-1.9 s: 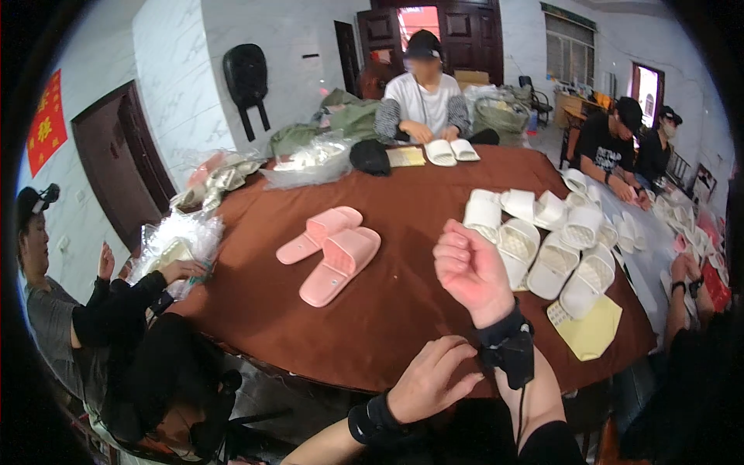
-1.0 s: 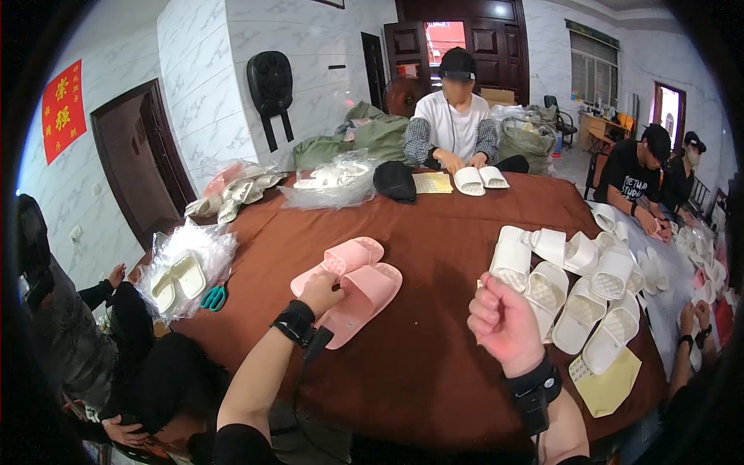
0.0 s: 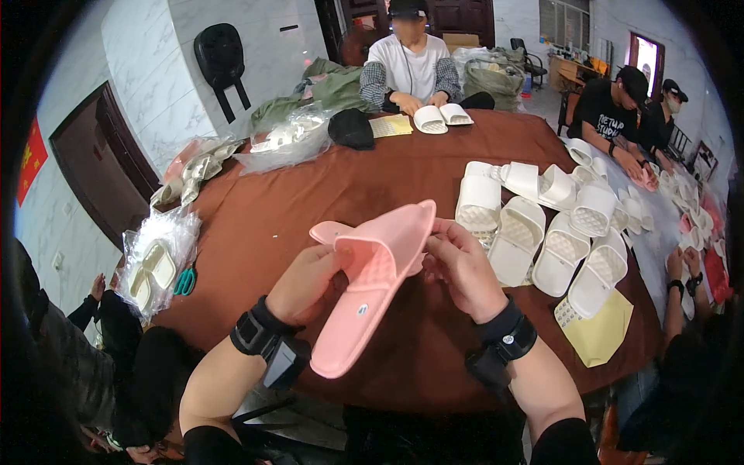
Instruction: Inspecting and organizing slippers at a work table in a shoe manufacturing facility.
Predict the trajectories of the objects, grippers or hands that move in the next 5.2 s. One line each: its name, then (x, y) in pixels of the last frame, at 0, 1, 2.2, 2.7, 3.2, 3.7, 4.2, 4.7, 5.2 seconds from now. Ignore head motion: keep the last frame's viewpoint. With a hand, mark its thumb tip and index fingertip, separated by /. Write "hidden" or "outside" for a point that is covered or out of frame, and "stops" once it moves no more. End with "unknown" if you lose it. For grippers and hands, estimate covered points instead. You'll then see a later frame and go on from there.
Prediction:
pink slipper: (372, 285) (369, 239) (373, 199) (380, 205) (368, 225) (360, 253) (361, 265) (370, 310) (404, 328)
pink slipper: (330, 232) (330, 232) (330, 232) (391, 253) (404, 282) (408, 285) (414, 289) (439, 297) (452, 279)
left hand: (351, 247)/(368, 254) (326, 225)/(348, 228) (361, 228)/(366, 226) (357, 186)/(371, 184) (333, 200)/(346, 199) (328, 241)/(330, 225) (322, 269)/(321, 253) (338, 350)/(327, 334) (389, 369)/(383, 360)
right hand: (428, 236)/(422, 225) (461, 216)/(443, 225) (408, 261)/(397, 258) (422, 248)/(407, 253) (443, 233)/(435, 241) (448, 234)/(440, 239) (449, 234)/(443, 245) (453, 232)/(453, 240) (455, 227)/(451, 224)

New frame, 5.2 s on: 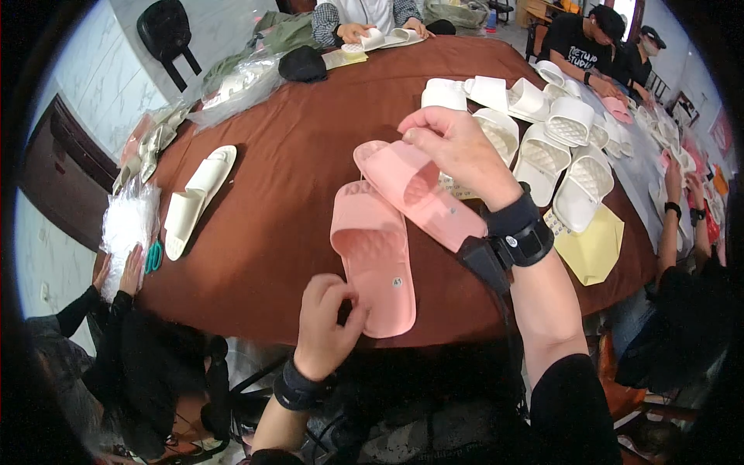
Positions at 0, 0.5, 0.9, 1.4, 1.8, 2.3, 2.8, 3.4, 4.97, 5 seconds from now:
pink slipper: (373, 256) (370, 253) (370, 252) (369, 251) (372, 253) (367, 243) (368, 243) (367, 242) (372, 259) (372, 259)
right hand: (412, 132)/(409, 131) (407, 279)/(392, 268) (409, 277)/(388, 264) (400, 273)/(384, 260) (402, 274)/(383, 261) (368, 273)/(359, 264) (372, 271)/(363, 263) (371, 263)/(362, 255) (452, 257)/(452, 195) (452, 258)/(451, 196)

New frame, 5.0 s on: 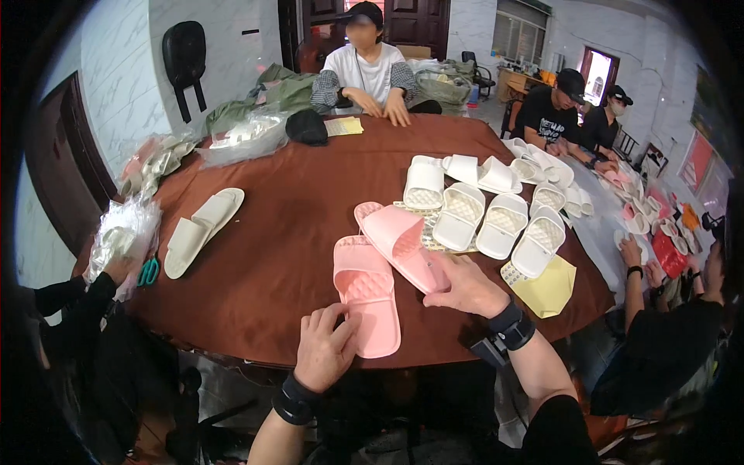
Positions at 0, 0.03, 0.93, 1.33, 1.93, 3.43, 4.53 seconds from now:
pink slipper: (366, 294) (367, 294) (374, 292) (395, 264) (541, 149) (612, 242) (612, 242)
pink slipper: (401, 245) (402, 245) (408, 223) (440, 192) (558, 168) (604, 215) (604, 215)
left hand: (352, 334)/(357, 319) (352, 334)/(357, 319) (336, 330)/(338, 311) (316, 324)/(321, 309) (314, 328)/(322, 318) (322, 329)/(329, 319) (332, 326)/(335, 317)
right hand: (429, 301)/(430, 252) (429, 301)/(429, 252) (450, 244)/(446, 230) (480, 207)/(481, 194) (547, 190)/(547, 180) outside/(478, 444) (562, 394)/(555, 416)

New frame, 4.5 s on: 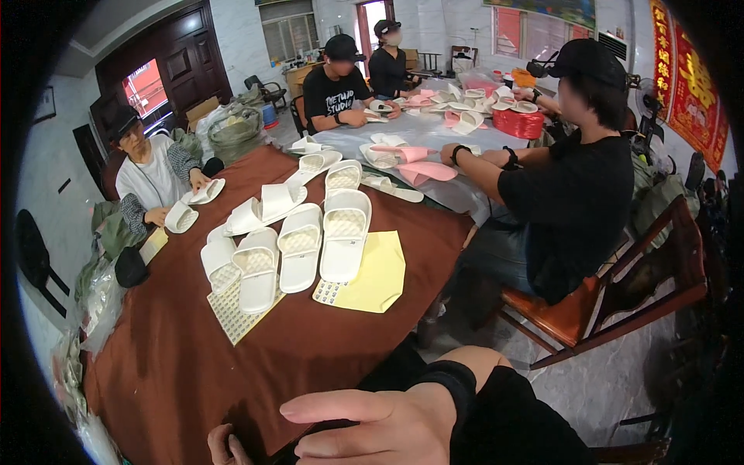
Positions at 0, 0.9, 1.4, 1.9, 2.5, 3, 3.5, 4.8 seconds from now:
left hand: (230, 434)/(228, 425) (230, 435)/(226, 425) (229, 433)/(225, 424) (231, 435)/(225, 424) (237, 439)/(222, 425) (228, 442)/(223, 424) (224, 444)/(225, 424) (242, 444)/(225, 432)
right hand: outside (290, 457)/(313, 453) (288, 463)/(311, 457) outside/(297, 463) (249, 459)/(283, 456) (248, 463)/(283, 458) outside (263, 458)/(266, 449)

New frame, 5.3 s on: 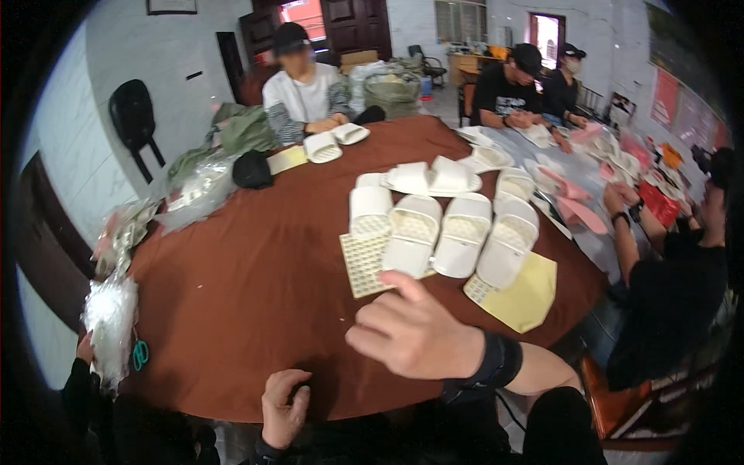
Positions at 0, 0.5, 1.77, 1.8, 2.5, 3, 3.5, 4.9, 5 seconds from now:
mostly empty yellow sticker sheet: (516, 292) (516, 292) (497, 306) (498, 309) (422, 339) (384, 310) (382, 320) (372, 320) (372, 320)
white slipper: hidden hidden (175, 293) (175, 293) (175, 293) (175, 293) (175, 293) (257, 327) (290, 339)
white slipper: hidden hidden (191, 264) (191, 264) (191, 264) (191, 264) (191, 264) (260, 278) (292, 289)
left hand: (303, 390)/(305, 378) (285, 323)/(293, 320) (364, 302)/(361, 283) (364, 301)/(362, 283) (359, 281)/(359, 279) (366, 287)/(364, 286) (312, 285)/(309, 275) (230, 294)/(230, 309) (259, 305)/(262, 320)
right hand: (375, 337)/(366, 336) (499, 188)/(492, 184) (535, 296)/(536, 273) (535, 300)/(537, 276) (469, 358)/(455, 351) (425, 319)/(416, 308) (438, 316)/(438, 306) (364, 371)/(351, 317) (339, 398)/(326, 325)

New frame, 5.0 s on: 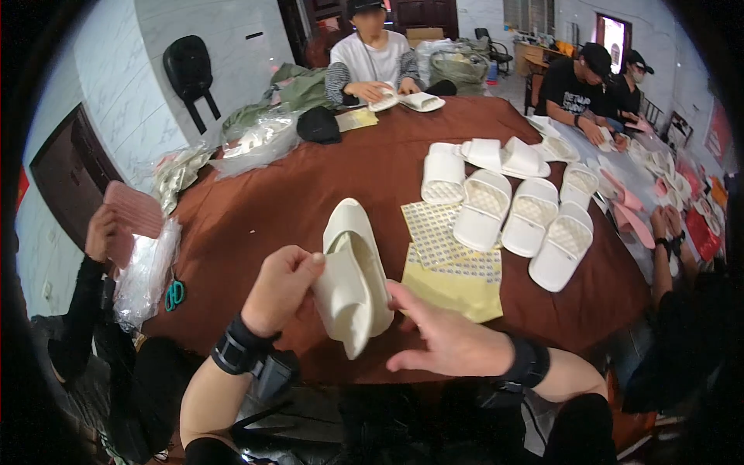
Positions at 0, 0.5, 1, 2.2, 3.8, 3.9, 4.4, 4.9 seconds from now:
white slipper: (346, 296) (419, 317) (500, 296) (409, 280) hidden hidden (409, 282) (409, 282)
white slipper: (358, 244) (351, 250) (363, 273) (344, 302) stops
left hand: (321, 256)/(320, 273) (343, 309)/(336, 291) (392, 335)/(381, 314) (406, 380)/(412, 349) unknown
right hand: (390, 364)/(390, 286) (470, 330)/(466, 288) (567, 250)/(562, 227) (486, 248)/(478, 243) (494, 284)/(484, 265) stops

